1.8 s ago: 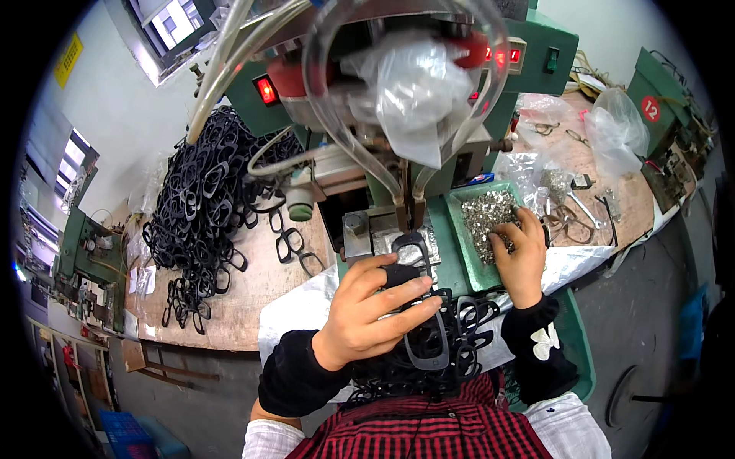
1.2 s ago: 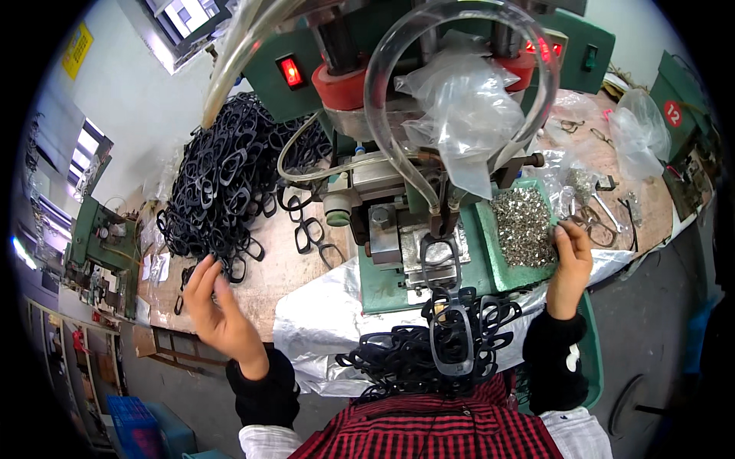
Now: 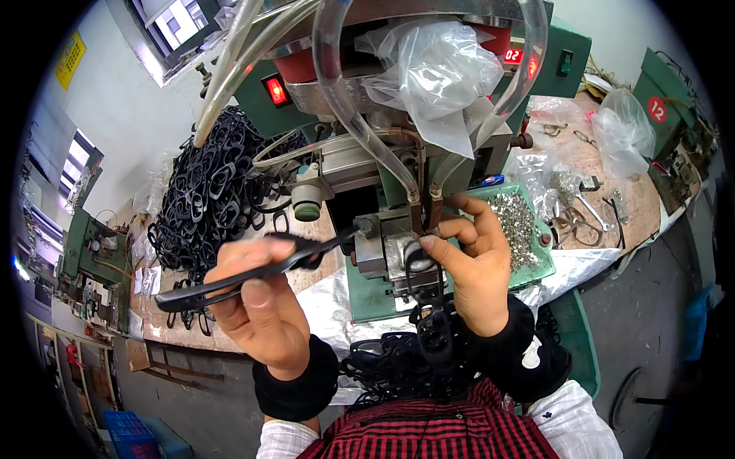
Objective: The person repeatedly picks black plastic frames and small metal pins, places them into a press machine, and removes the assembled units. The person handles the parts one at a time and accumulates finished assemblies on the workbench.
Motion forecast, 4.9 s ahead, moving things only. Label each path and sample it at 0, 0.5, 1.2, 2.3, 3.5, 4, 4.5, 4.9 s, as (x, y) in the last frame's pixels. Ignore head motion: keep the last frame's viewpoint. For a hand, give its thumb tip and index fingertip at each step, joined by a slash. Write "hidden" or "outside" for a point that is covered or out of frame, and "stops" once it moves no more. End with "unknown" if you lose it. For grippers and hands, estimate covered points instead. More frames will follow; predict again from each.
black plastic eyeglass frame: (262, 271) (433, 302) (433, 301) (433, 301) hidden hidden hidden hidden
black plastic eyeglass frame: (281, 225) (281, 225) (281, 225) (295, 255) (434, 300) stops
black plastic eyeglass frame: hidden hidden hidden hidden (218, 273) (249, 241) (276, 217) (255, 282)
left hand: (259, 276)/(259, 249) (427, 316)/(444, 308) (263, 264)/(258, 250) (287, 255)/(290, 245) (372, 326)/(380, 316) (244, 251)/(235, 239) (285, 225)/(293, 232) (234, 265)/(279, 251)
right hand: (429, 242)/(448, 200) (502, 240)/(507, 224) (512, 226)/(514, 220) (439, 239)/(460, 199) (517, 228)/(516, 221) (509, 227)/(511, 220) (501, 245)/(501, 235) (436, 235)/(456, 198)

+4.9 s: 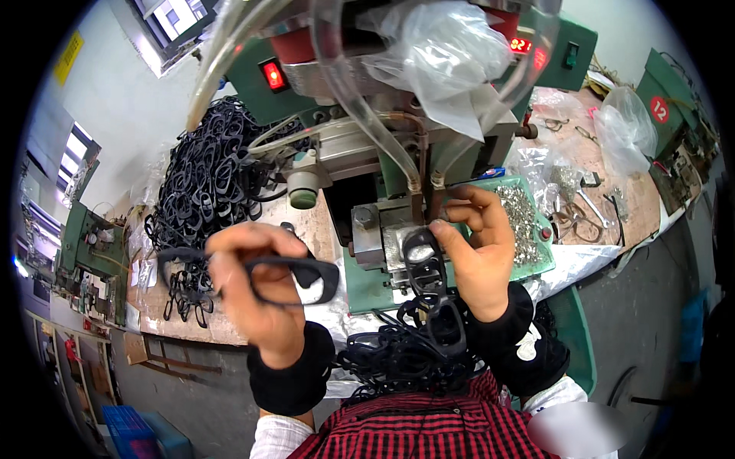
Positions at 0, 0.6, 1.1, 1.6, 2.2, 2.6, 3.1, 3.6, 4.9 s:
black plastic eyeglass frame: (247, 275) (420, 309) (432, 303) (428, 294) (428, 294) (428, 294) hidden hidden hidden
bunch of black eyeglass frames: hidden hidden (190, 241) (207, 234) (274, 243) (276, 237) stops
black plastic eyeglass frame: hidden hidden hidden hidden hidden (233, 188) (246, 300) (250, 241) (248, 266)
left hand: (225, 258)/(272, 242) (436, 287)/(446, 327) (445, 277)/(461, 320) (224, 243)/(205, 240) (277, 223)/(276, 228) (224, 181)/(229, 178) (240, 287)/(283, 299) (245, 226)/(280, 226) (259, 230)/(286, 221)
right hand: (435, 226)/(456, 189) (505, 236)/(508, 223) (512, 224)/(512, 216) (508, 220)/(508, 211) (486, 239)/(490, 227) (435, 231)/(453, 191) (459, 220)/(467, 194) (534, 220)/(532, 211) (434, 229)/(442, 207)

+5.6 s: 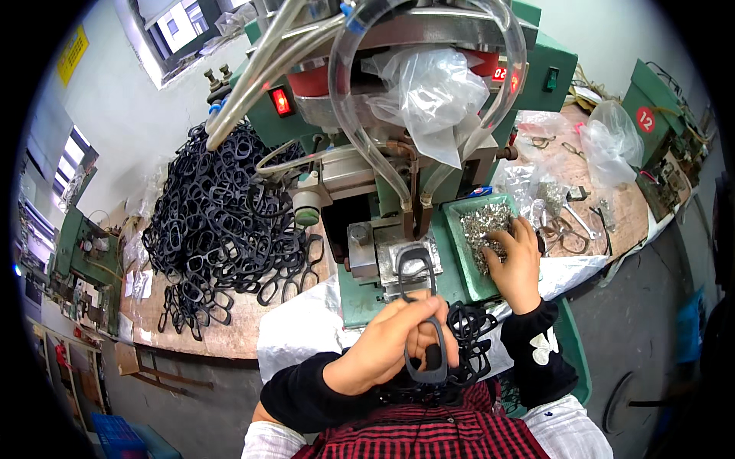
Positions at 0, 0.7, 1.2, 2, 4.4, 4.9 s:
black plastic eyeglass frame: hidden hidden (252, 252) (280, 265) (417, 311) hidden
black plastic eyeglass frame: hidden hidden hidden hidden (269, 226) (422, 305)
left hand: (430, 296)/(439, 319) (293, 310)/(297, 309) (268, 256)/(255, 252) (304, 244)/(292, 251) (266, 240)/(268, 211) (418, 316)/(435, 307)
right hand: (490, 249)/(493, 235) (525, 238)/(527, 231) (511, 250)/(514, 243) (419, 245)/(438, 206) (418, 243)/(443, 199) (491, 247)/(496, 238)

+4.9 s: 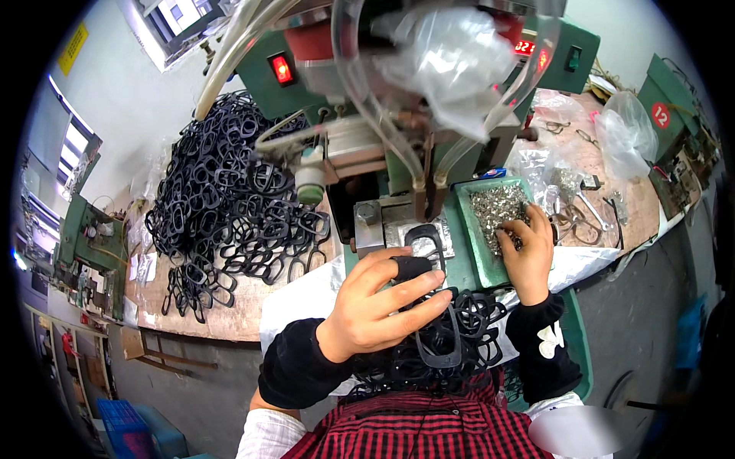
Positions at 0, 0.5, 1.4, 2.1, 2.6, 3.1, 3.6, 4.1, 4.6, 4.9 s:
black plastic eyeglass frame: hidden hidden (269, 209) (366, 287) (430, 294) (434, 292) (434, 292) (434, 292) hidden hidden
black plastic eyeglass frame: hidden hidden hidden hidden hidden (233, 207) (248, 216) (277, 237) (417, 297) (428, 296)
left hand: (427, 304)/(446, 296) (281, 297)/(276, 286) (269, 211)/(267, 215) (379, 288)/(388, 278) (426, 307)/(443, 299) (242, 196)/(235, 195) (241, 216)/(245, 214) (268, 244)/(275, 231) (413, 309)/(431, 294) (428, 306)/(446, 294)
right hand: (505, 233)/(510, 224) (507, 224)/(510, 216) (472, 229)/(479, 207) (459, 245)/(453, 210) (483, 230)/(486, 218) (504, 223)/(505, 215) (528, 265)/(532, 258) (440, 228)/(458, 202) (487, 232)/(488, 213) (510, 231)/(513, 226)

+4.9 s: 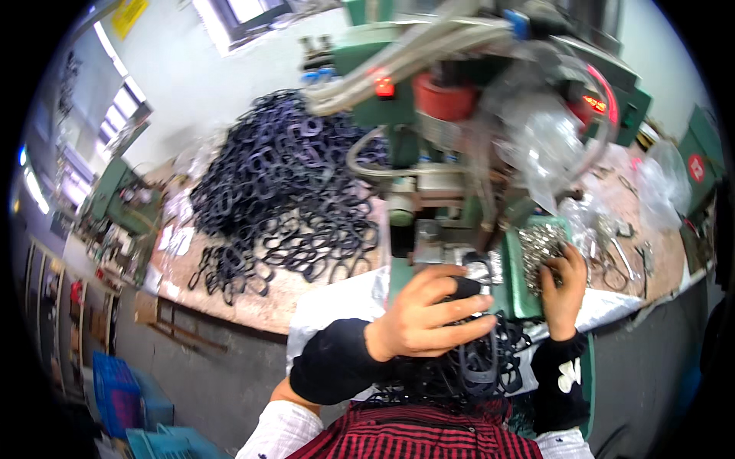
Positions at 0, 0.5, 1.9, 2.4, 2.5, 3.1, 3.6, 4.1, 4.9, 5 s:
black plastic eyeglass frame: hidden hidden (406, 331) (474, 315) (474, 317) (476, 312) (476, 312) (476, 312) hidden hidden
black plastic eyeglass frame: hidden hidden hidden hidden hidden hidden hidden (291, 211) (476, 317) (475, 312)
left hand: (470, 326)/(490, 317) (320, 220)/(314, 205) (414, 344)/(412, 336) (470, 326)/(490, 318) (469, 328)/(488, 320) (361, 184)/(351, 172) (357, 223)/(330, 199) (285, 188)/(292, 183) (469, 335)/(490, 322) (461, 339)/(473, 328)
right hand: (548, 268)/(552, 264) (565, 255)/(566, 249) (491, 269)/(507, 224) (528, 268)/(532, 262) (529, 261)/(534, 250) (544, 252)/(549, 251) (546, 260)/(548, 247) (489, 253)/(514, 214) (529, 260)/(533, 248) (543, 251)/(548, 243)

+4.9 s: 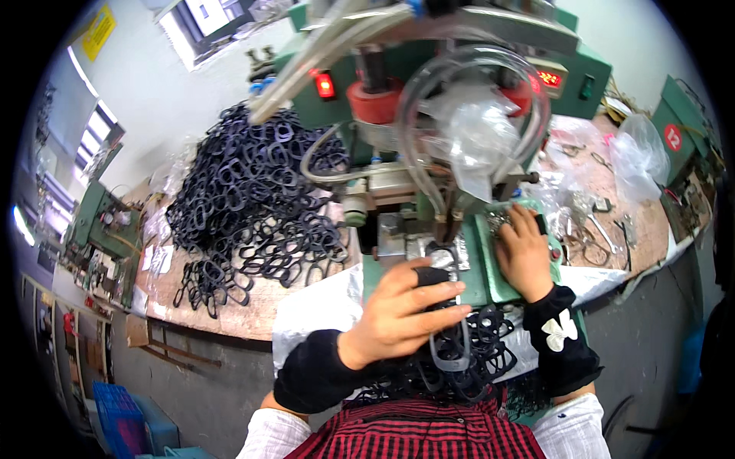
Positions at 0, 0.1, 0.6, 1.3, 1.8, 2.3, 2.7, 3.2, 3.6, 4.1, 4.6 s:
black plastic eyeglass frame: hidden hidden (296, 233) (330, 252) (388, 319) (446, 301) (447, 303) (447, 303) (447, 303) (447, 303) hidden
black plastic eyeglass frame: hidden hidden hidden hidden hidden hidden hidden (297, 238) (321, 236) (302, 285) (446, 303)
left hand: (445, 324)/(463, 310) (437, 329)/(445, 316) (309, 225)/(293, 231) (323, 242)/(323, 241) (391, 338)/(401, 333) (442, 318)/(461, 306) (241, 266)/(231, 252) (293, 243)/(291, 229) (306, 222)/(316, 221) (305, 296)/(300, 272) (442, 317)/(462, 305)
right hand: (503, 244)/(506, 232) (516, 234)/(521, 226) (527, 236)/(525, 227) (459, 237)/(477, 203) (459, 259)/(476, 208) (522, 247)/(526, 240) (546, 252)/(548, 243) (546, 276)/(549, 270) (465, 236)/(479, 209) (453, 246)/(468, 210) (516, 254)/(521, 247)

